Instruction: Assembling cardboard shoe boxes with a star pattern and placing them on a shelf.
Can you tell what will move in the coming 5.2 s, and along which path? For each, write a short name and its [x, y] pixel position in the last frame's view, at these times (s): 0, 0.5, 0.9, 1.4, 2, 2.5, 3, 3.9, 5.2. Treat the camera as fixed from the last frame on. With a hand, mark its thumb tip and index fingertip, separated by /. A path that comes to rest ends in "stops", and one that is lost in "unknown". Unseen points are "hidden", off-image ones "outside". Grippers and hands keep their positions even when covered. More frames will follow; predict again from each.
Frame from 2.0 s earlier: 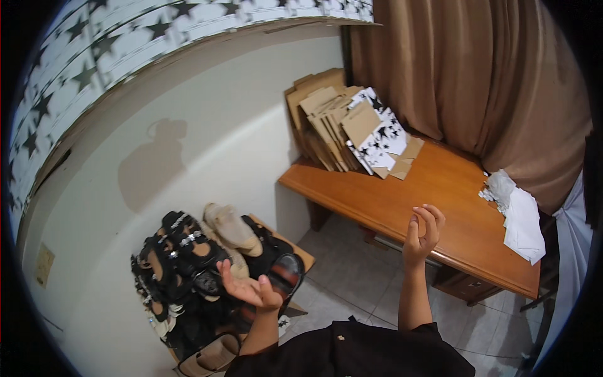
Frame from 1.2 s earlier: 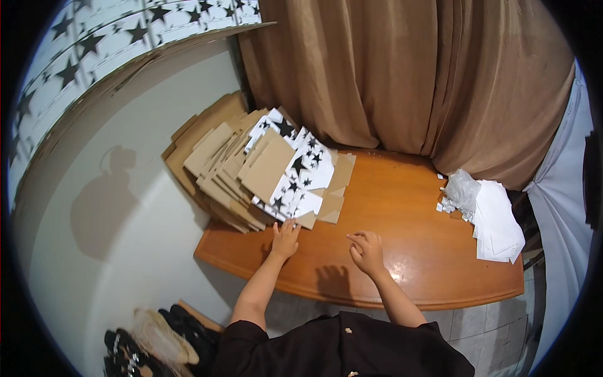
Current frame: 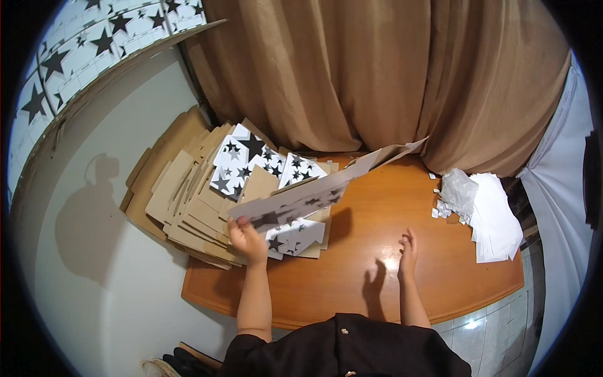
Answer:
star-patterned cardboard shoe box: [306, 195] [390, 256] [423, 256] [405, 256] [391, 266] [389, 286] [389, 278] [412, 274] [403, 271]
left hand: [240, 218]/[244, 213] [316, 252]/[318, 234] [379, 273]/[385, 274] [326, 253]/[338, 246] [326, 249]/[332, 247] [336, 264]/[337, 261] [345, 261]/[337, 257] [419, 277]/[422, 251] [378, 278]/[373, 271]
right hand: [400, 241]/[403, 231] [476, 251]/[469, 240] [478, 260]/[473, 244] [464, 258]/[460, 249] [475, 252]/[472, 233] [452, 264]/[442, 263] [443, 264]/[442, 262] [451, 264]/[459, 252] [436, 266]/[447, 245]

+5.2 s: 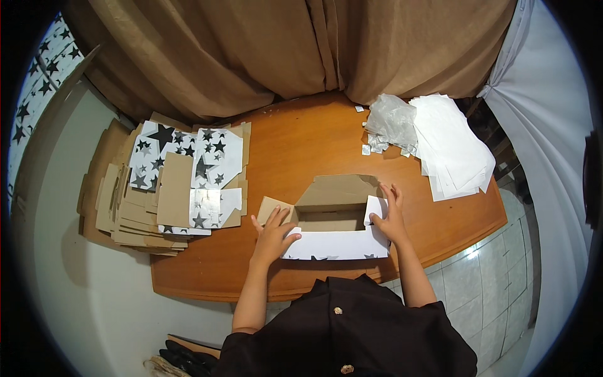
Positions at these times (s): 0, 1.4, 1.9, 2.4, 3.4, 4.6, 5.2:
star-patterned cardboard shoe box: [335, 224] [336, 222] [334, 227] [337, 225] [338, 228] [344, 210] [345, 201]
left hand: [300, 238]/[296, 230] [302, 232]/[297, 223] [260, 224]/[275, 221] [286, 227]/[283, 224] [297, 219]/[286, 212] [295, 243]/[281, 222] [301, 249]/[305, 236]
right hand: [374, 215]/[382, 188] [369, 224]/[385, 189] [382, 209]/[384, 202] [378, 192]/[383, 184] [362, 211]/[369, 193] [398, 234]/[401, 227] [401, 234]/[395, 219]

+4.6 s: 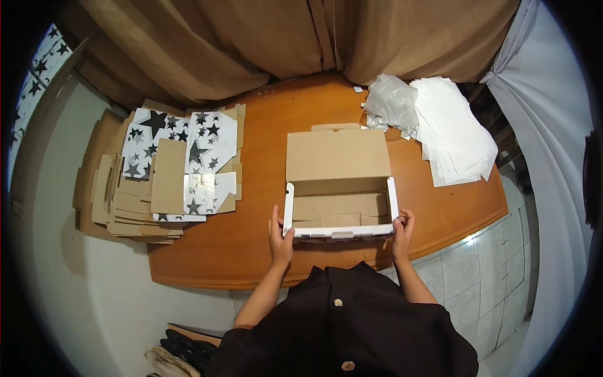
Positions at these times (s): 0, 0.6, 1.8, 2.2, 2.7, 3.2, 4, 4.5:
star-patterned cardboard shoe box: [339, 196] [339, 187] [355, 177] stops
white tissue paper sheet: [455, 129] [455, 129] [455, 129] [455, 129] [456, 130] [423, 181] [342, 191] [351, 194]
left hand: [291, 229]/[275, 207] [296, 235]/[301, 221] [335, 212]/[335, 204] [308, 217]/[304, 194] [307, 207]/[305, 189] [334, 192]/[331, 193] [309, 207]/[298, 193] [352, 212]/[366, 201]
right hand: [397, 220]/[400, 212] [400, 220]/[394, 204] [349, 199]/[342, 189] [446, 172]/[447, 166] [445, 180]/[448, 178] [390, 204]/[391, 201] [364, 213]/[369, 196] [403, 182]/[405, 173]

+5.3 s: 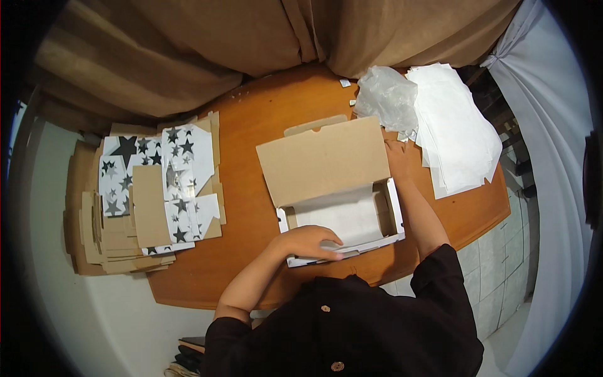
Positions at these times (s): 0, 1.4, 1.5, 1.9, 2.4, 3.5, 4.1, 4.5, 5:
star-patterned cardboard shoe box: [333, 198] [330, 199] [330, 199] [330, 199] [330, 199] [328, 214] [326, 211] [326, 211] [325, 206]
white tissue paper sheet: [337, 219] [339, 227] [339, 227] [331, 230] [337, 233] hidden hidden hidden hidden
small white silica gel packet: hidden [361, 209] [352, 206] [336, 191] hidden hidden hidden hidden hidden
left hand: [336, 253]/[339, 245] [330, 204]/[327, 198] [327, 198]/[324, 194] [323, 198]/[321, 194] [333, 235]/[333, 225] [298, 247]/[304, 239] [307, 253]/[305, 247] [300, 240]/[290, 228] [299, 237]/[292, 226]
right hand: [385, 152]/[382, 145] [364, 208]/[362, 205] [354, 208]/[353, 207] [342, 196]/[346, 199] [355, 223]/[352, 216] [365, 232]/[392, 198] [361, 242]/[366, 235] [359, 241]/[365, 234] [365, 232]/[364, 224]

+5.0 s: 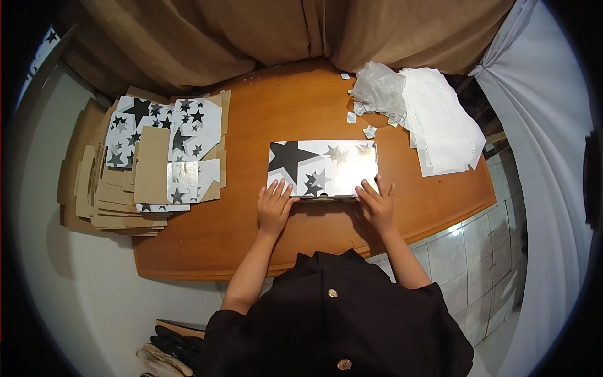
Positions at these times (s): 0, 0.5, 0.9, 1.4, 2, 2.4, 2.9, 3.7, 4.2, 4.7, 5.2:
star-patterned cardboard shoe box: [323, 171] [322, 167] [321, 167] [319, 164] [280, 174] [280, 175] [214, 217] hidden hidden hidden hidden
left hand: [296, 200]/[291, 187] [296, 197]/[290, 187] [296, 196]/[289, 186] [295, 195]/[289, 186] [220, 197]/[204, 194] [289, 217]/[272, 211] [234, 285]/[215, 267] unknown
right hand: [359, 198]/[357, 189] [326, 206]/[324, 199] [326, 203]/[324, 200] [324, 190]/[327, 180] [361, 174]/[360, 168] [325, 205]/[327, 189] [285, 260]/[287, 227] unknown

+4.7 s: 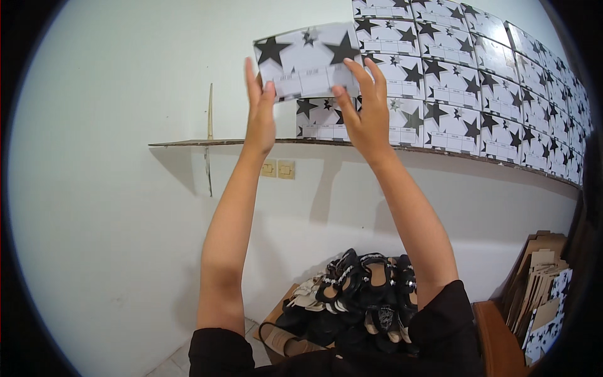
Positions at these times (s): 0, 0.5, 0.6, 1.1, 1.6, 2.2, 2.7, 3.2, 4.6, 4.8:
star-patterned cardboard shoe box: [308, 62] [320, 60] [322, 61] [329, 75] [327, 77] [327, 77] [327, 77] hidden hidden hidden
left hand: [269, 82]/[252, 62] [283, 61]/[282, 50] [286, 63]/[286, 56] [306, 82]/[306, 78] [290, 88]/[280, 79] [278, 276]/[270, 256] [403, 350]/[401, 334] [494, 375]/[502, 363] unknown
right hand: [334, 92]/[353, 59] [337, 83]/[347, 58] [338, 84]/[344, 60] [344, 98]/[355, 82] [350, 101]/[359, 75] [446, 308]/[455, 300] unknown

